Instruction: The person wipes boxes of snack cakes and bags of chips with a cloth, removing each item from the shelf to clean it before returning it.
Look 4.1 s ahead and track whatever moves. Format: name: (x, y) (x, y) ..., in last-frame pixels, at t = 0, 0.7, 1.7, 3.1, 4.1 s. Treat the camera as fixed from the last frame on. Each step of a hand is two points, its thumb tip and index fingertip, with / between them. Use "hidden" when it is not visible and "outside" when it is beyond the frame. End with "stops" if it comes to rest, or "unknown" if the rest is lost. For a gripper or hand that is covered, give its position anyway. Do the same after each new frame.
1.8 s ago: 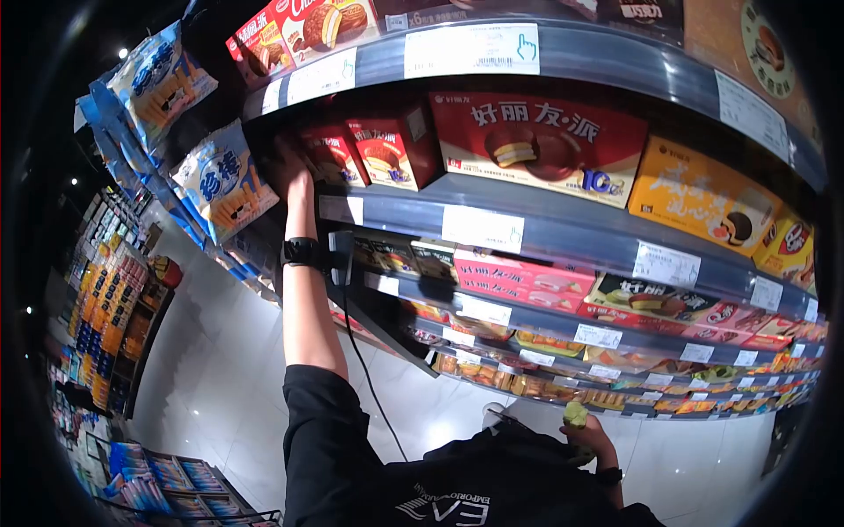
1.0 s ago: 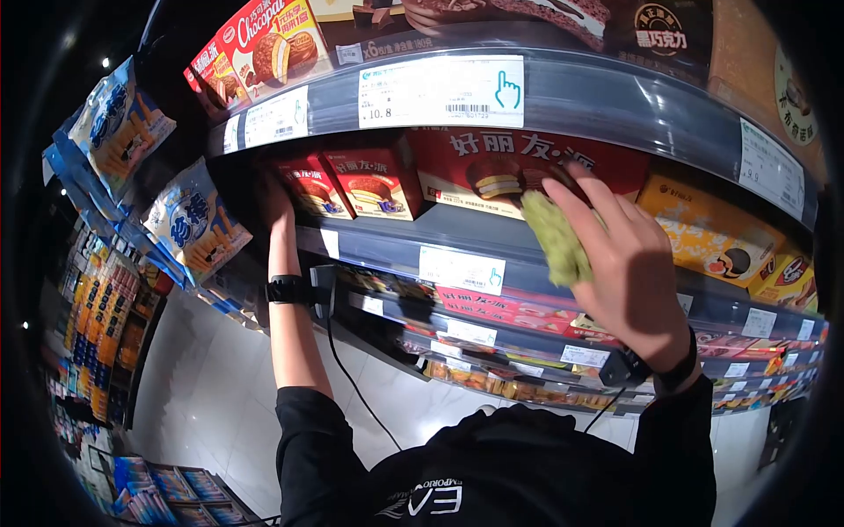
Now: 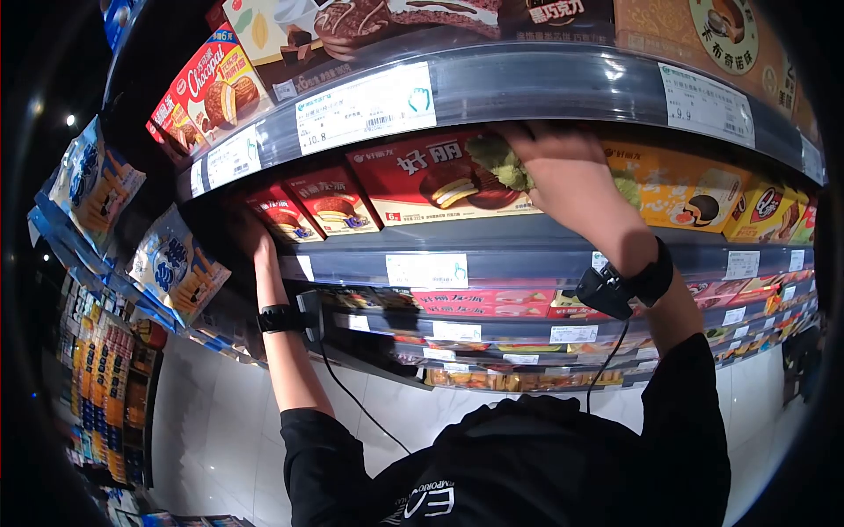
green cleaning cloth: (501, 161) (524, 181) (551, 504) outside (745, 418)
large red Orion pie box: (455, 175) (503, 180) stops
left hand: (238, 204)/(241, 193) (257, 215)/(248, 209) (479, 457)/(468, 441) outside/(551, 513) (769, 327)/(779, 293)
right hand: (540, 174)/(497, 119) (537, 209)/(521, 153) (566, 510)/(562, 491) outside (748, 431)/(751, 407)

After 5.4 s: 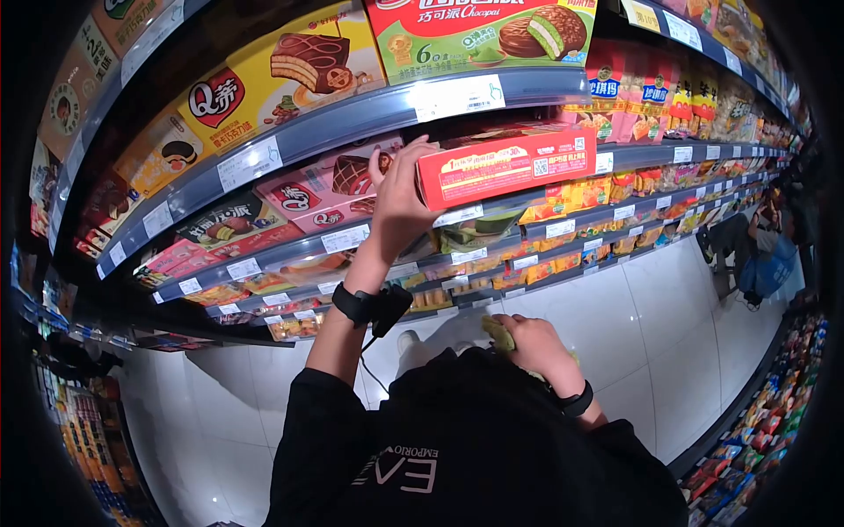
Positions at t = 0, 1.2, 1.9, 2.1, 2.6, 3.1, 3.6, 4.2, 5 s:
green cleaning cloth: (500, 335) (399, 376) (396, 384) (459, 238) (502, 211) (548, 322) (493, 305) (399, 415) (430, 352)
red Daliyuan Chocopai box: (508, 163) (435, 296) (389, 294) (378, 301) (391, 296) (415, 326) (462, 427) (305, 382) (299, 406)
left hand: (460, 197)/(437, 150) (382, 323)/(338, 306) (334, 333)/(294, 308) (325, 340)/(285, 310) (326, 335)/(291, 300) (281, 327)/(307, 300) (399, 328)/(441, 315) (387, 322)/(425, 307) (406, 315)/(436, 305)
right hand: (512, 347)/(504, 318) (421, 358)/(411, 348) (407, 369)/(393, 365) (462, 265)/(451, 248) (498, 223)/(504, 198) (530, 333)/(539, 292) (490, 313)/(497, 270) (422, 406)/(399, 411) (435, 362)/(432, 351)

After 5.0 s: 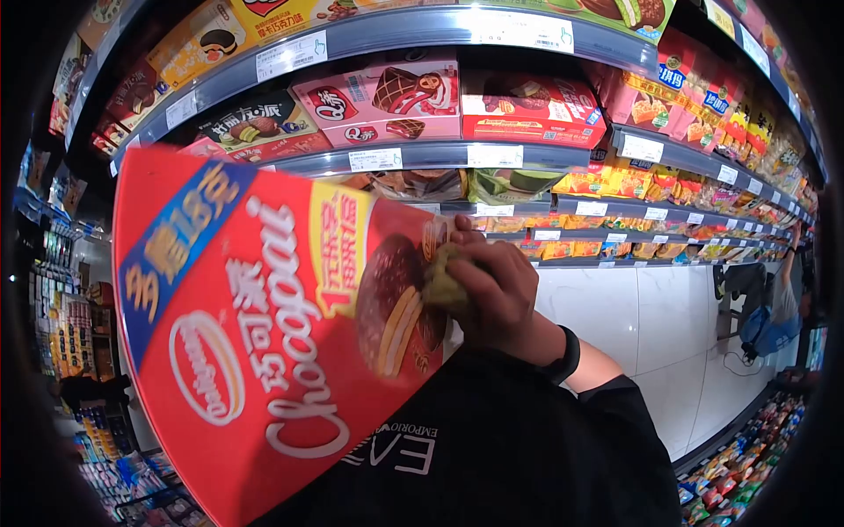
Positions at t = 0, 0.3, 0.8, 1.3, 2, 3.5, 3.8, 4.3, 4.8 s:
green cleaning cloth: (446, 279) (459, 304) (458, 248) (498, 334) (497, 359) (606, 299) (617, 273) (608, 212) (604, 189)
red Daliyuan Chocopai box: (283, 316) (301, 284) (303, 236) (513, 227) (568, 264) (535, 266) (570, 190) (562, 124) (557, 104)
left hand: (425, 237)/(463, 229) (418, 223)/(467, 213) (379, 217)/(425, 201) (371, 221)/(393, 187) (522, 327)/(481, 211) (534, 319)/(553, 258) (553, 251)/(570, 212) (500, 128)/(484, 81) (503, 116)/(486, 56)
right hand: (447, 294)/(450, 278) (457, 315)/(465, 284) (458, 271)/(465, 235) (516, 280)/(488, 279) (488, 293)/(468, 283) (629, 247)/(607, 237) (660, 224)/(632, 206) (645, 167)/(629, 155) (621, 144)/(634, 134)

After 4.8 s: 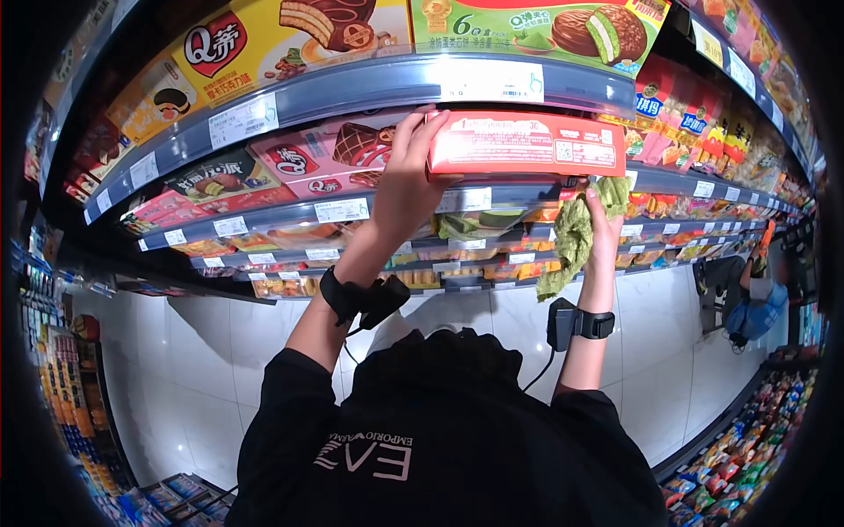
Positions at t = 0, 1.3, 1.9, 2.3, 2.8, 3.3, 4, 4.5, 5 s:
green cleaning cloth: (575, 235) (560, 224) (553, 218) (552, 214) (552, 232) (532, 386) (464, 393) (336, 438) (346, 407)
red Daliyuan Chocopai box: (525, 145) (517, 145) (514, 138) (514, 135) (505, 136) stops
left hand: (467, 175)/(447, 113) (461, 146)/(464, 111) (461, 145)/(454, 110) (463, 141)/(446, 125) (465, 171)/(460, 141) (350, 423)/(351, 428) (329, 433)/(330, 428) outside (437, 507)/(448, 497)
right hand: (592, 189)/(606, 173) (566, 179)/(584, 164) (555, 172)/(585, 154) (547, 172)/(585, 151) (547, 201)/(572, 175) (527, 384)/(530, 385) (458, 392)/(459, 389) (335, 439)/(337, 435) (346, 411)/(349, 403)

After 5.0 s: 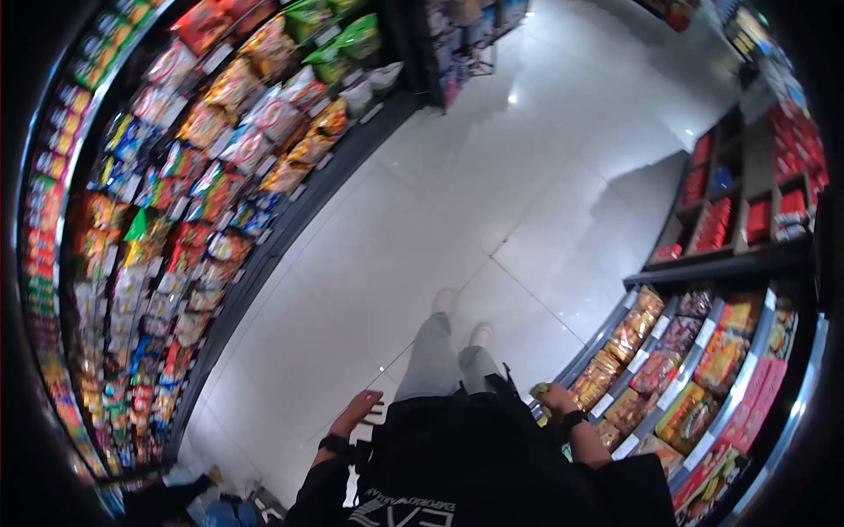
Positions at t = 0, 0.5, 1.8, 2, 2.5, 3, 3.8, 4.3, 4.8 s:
green cleaning cloth: (541, 393) (540, 428) hidden hidden hidden (445, 507) outside outside outside
left hand: (388, 397)/(386, 398) (405, 382)/(396, 382) (416, 371)/(422, 365) (430, 409)/(436, 399) (470, 504)/(477, 495) (518, 518)/(523, 509) outside unknown
right hand: (538, 394)/(539, 393) (536, 426)/(538, 425) (389, 436)/(388, 435) (391, 447)/(392, 446) (398, 481)/(396, 475) (438, 506)/(437, 503) outside outside outside

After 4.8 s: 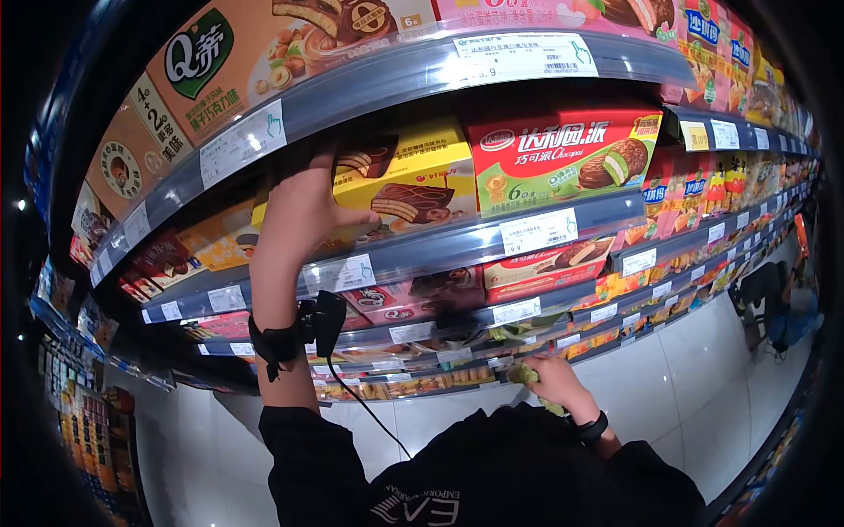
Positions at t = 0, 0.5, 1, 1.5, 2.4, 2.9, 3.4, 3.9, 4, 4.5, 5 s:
green cleaning cloth: (526, 377) (530, 375) (522, 336) (499, 352) (501, 392) (510, 401) (493, 369) (476, 357) (486, 410) (513, 431) (479, 438)
yellow Q-Ti cake box: (382, 191) (329, 251) (480, 353) (504, 361) (456, 349) (464, 341) (410, 316) (477, 364) (466, 362) (474, 368) (461, 373)
left hand: (372, 223)/(339, 155) (331, 337)/(267, 300) (457, 364)/(448, 344) (477, 367)/(465, 352) (447, 376)/(439, 337) (452, 382)/(416, 354) (403, 377)/(384, 340) (424, 362)/(462, 344) (419, 358)/(460, 345) (433, 366)/(470, 359) (427, 364)/(470, 353)
right hand: (533, 384)/(530, 364) (533, 381)/(532, 362) (535, 354)/(539, 334) (523, 369)/(523, 368) (486, 420)/(483, 411) (491, 434)/(480, 437) (494, 379)/(489, 378) (498, 362)/(500, 344) (491, 424)/(485, 424) (498, 469)/(489, 464) (478, 452)/(471, 450)

